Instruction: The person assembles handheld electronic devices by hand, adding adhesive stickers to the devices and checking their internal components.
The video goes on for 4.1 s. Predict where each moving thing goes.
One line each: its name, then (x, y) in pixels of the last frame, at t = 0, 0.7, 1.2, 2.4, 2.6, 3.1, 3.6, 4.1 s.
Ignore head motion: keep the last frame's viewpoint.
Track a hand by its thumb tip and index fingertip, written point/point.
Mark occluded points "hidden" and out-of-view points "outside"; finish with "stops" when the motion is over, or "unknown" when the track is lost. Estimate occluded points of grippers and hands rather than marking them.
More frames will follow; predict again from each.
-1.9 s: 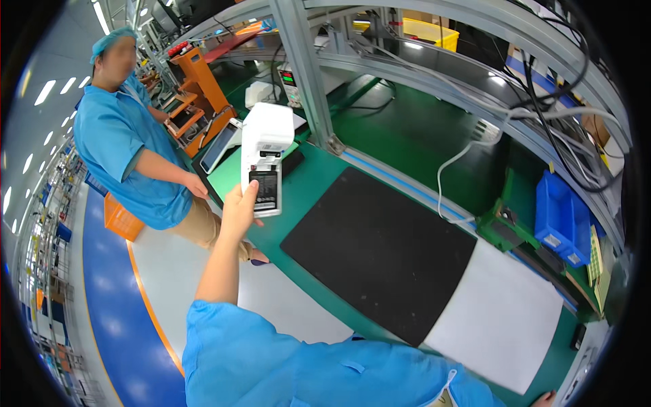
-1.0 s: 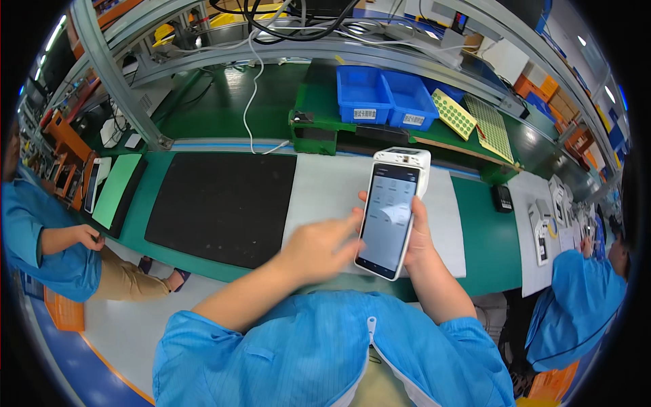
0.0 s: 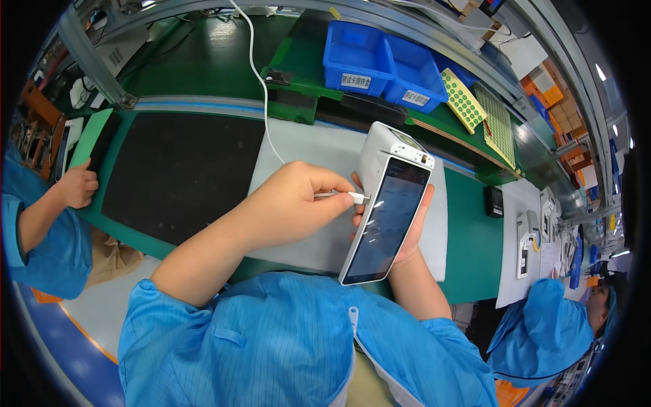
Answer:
white handheld payment terminal: (387, 206) (383, 206) (374, 208) (364, 209) (368, 207) (367, 212) (362, 211) (445, 182)
white USB cable: (265, 97) (267, 91) (274, 86) (254, 74) (254, 77) (254, 83) (269, 73) (242, 79)
left hand: (350, 201)/(354, 200) (346, 207)/(347, 213) (336, 204)/(341, 208) (333, 204)/(332, 213) (338, 200)/(335, 209) (338, 207)/(334, 216) (325, 198)/(327, 201) (317, 213)/(325, 195)
right hand: (436, 186)/(361, 170) (436, 191)/(364, 178) (422, 188)/(353, 179) (409, 189)/(344, 186) (410, 185)/(348, 182) (409, 190)/(349, 187) (394, 177)/(339, 184) (428, 193)/(466, 180)

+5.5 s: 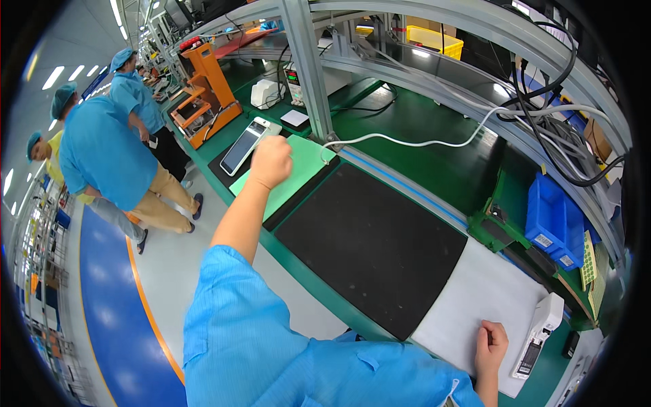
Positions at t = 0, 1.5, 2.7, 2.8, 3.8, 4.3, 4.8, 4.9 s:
white handheld payment terminal: (247, 146) (494, 299) (476, 315) (473, 317) (457, 308) (455, 309) (460, 314) (462, 314)
white USB cable: (412, 143) (431, 161) (489, 217) (493, 221) (482, 215) (483, 215) (479, 210) (478, 210)
left hand: (286, 158)/(287, 154) (455, 337)/(468, 298) (487, 292)/(487, 289) (502, 316)/(503, 314) (492, 314)/(485, 314) (494, 312)/(488, 312) stops
right hand: (484, 330)/(483, 326) (537, 319)/(517, 293) (533, 313)/(514, 302) (534, 315)/(511, 303) (530, 316)/(508, 300) stops

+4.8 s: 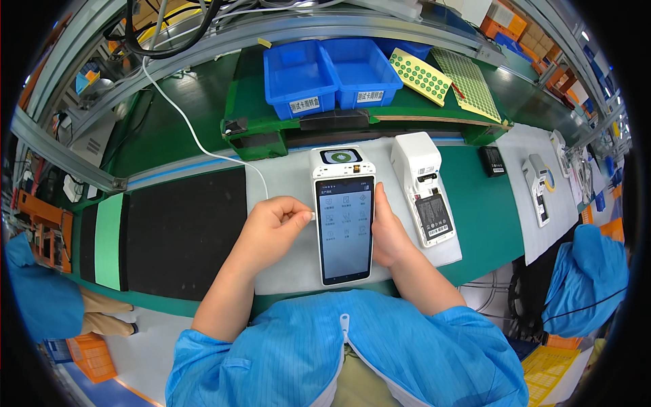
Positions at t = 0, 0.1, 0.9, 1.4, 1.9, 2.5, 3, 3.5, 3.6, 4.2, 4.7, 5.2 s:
white handheld payment terminal: (344, 217) (345, 214) (343, 217) (344, 218) (340, 217) (335, 217) (344, 227) (390, 207) (385, 206) (386, 200) stops
left hand: (311, 214)/(311, 217) (312, 210)/(312, 215) (310, 223)/(308, 219) (310, 222)/(308, 220) (308, 222)/(306, 218) (305, 222)/(303, 217) (301, 225)/(304, 220) (295, 205)/(296, 184) (296, 206)/(297, 184) (310, 231)/(314, 202) (313, 238)/(313, 212) (305, 217)/(305, 211)
right hand: (378, 183)/(334, 189) (380, 181)/(337, 187) (376, 191)/(338, 198) (376, 192)/(339, 199) (376, 187)/(333, 195) (368, 186)/(327, 191) (380, 188)/(323, 197) (366, 201)/(414, 162) (355, 206)/(407, 165) (367, 196)/(414, 151) (447, 202)/(454, 198) (460, 107)/(465, 101)

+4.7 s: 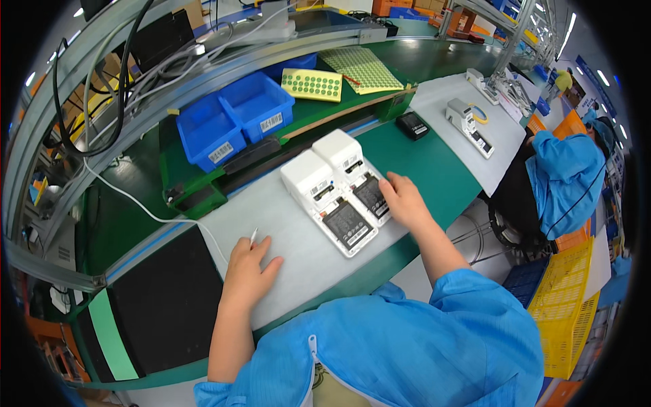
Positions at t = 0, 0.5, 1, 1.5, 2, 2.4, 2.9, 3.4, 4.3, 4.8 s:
yellow sheet of round green stickers: (311, 84) (311, 84) (332, 115) (289, 265) (286, 274) stops
left hand: (277, 262)/(268, 240) (264, 247)/(262, 243) (261, 243)/(247, 225) (267, 253)/(267, 236) (267, 255)/(270, 245) stops
right hand: (383, 180)/(390, 174) (359, 94)/(362, 86) (368, 99)/(363, 100) (299, 228)/(294, 223) (299, 234)/(293, 226) (315, 229)/(309, 222) (369, 161)/(369, 158) (363, 163)/(361, 159) (306, 237)/(303, 229) (336, 194)/(336, 190)

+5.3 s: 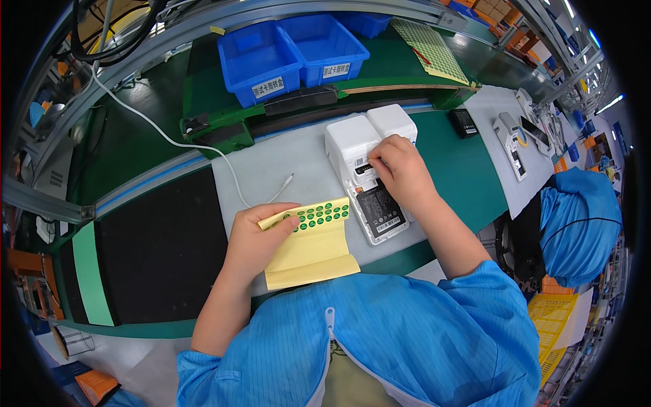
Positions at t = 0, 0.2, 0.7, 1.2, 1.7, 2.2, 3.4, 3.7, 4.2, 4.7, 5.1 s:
yellow sheet of round green stickers: (308, 242) (308, 241) (308, 239) (307, 236) (320, 229) (313, 233) (322, 213) (319, 213) (325, 208) (329, 209) (371, 182)
right hand: (374, 162)/(376, 156) (379, 149)/(378, 136) (388, 150)/(387, 143) (380, 151)/(381, 144) (394, 146)/(395, 142) (393, 158)/(395, 154) (355, 181)/(348, 171) (351, 176)/(350, 180) (356, 178)/(358, 182) (363, 175)/(363, 179) (409, 164)/(405, 162)

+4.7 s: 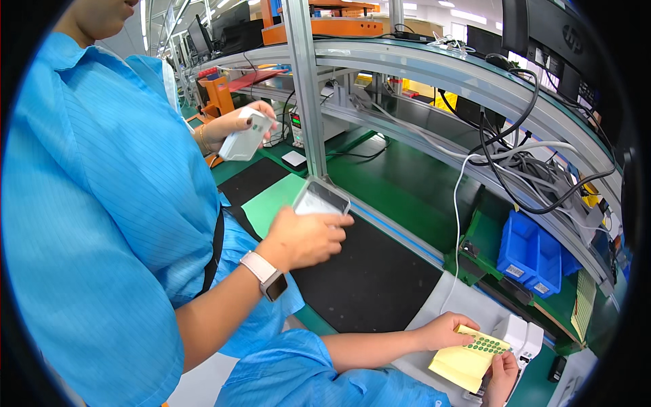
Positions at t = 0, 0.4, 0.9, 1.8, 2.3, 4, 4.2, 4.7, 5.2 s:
yellow sheet of round green stickers: (469, 357) (497, 362) (570, 327) (565, 288) stops
small white device with a screen: hidden (346, 256) (346, 256) (346, 256) hidden (469, 336) (453, 329) (452, 315) (406, 282)
thin red pin tool: (575, 305) (575, 305) (575, 305) hidden hidden (474, 370) (473, 356) hidden hidden
left hand: (472, 341)/(479, 331) (472, 341)/(478, 332) (460, 328)/(463, 324) (465, 332)/(471, 324) (468, 293)/(488, 279) (463, 357)/(458, 365) (442, 353)/(449, 343) (431, 313)/(441, 315) (409, 295)/(395, 258)
right hand: (498, 355)/(495, 357) (520, 368)/(519, 365) (575, 347)/(570, 348) (573, 331)/(577, 320) (529, 390)/(537, 386) (466, 375)/(466, 366) (472, 358)/(472, 349) (479, 360)/(488, 335) (469, 363)/(471, 351)

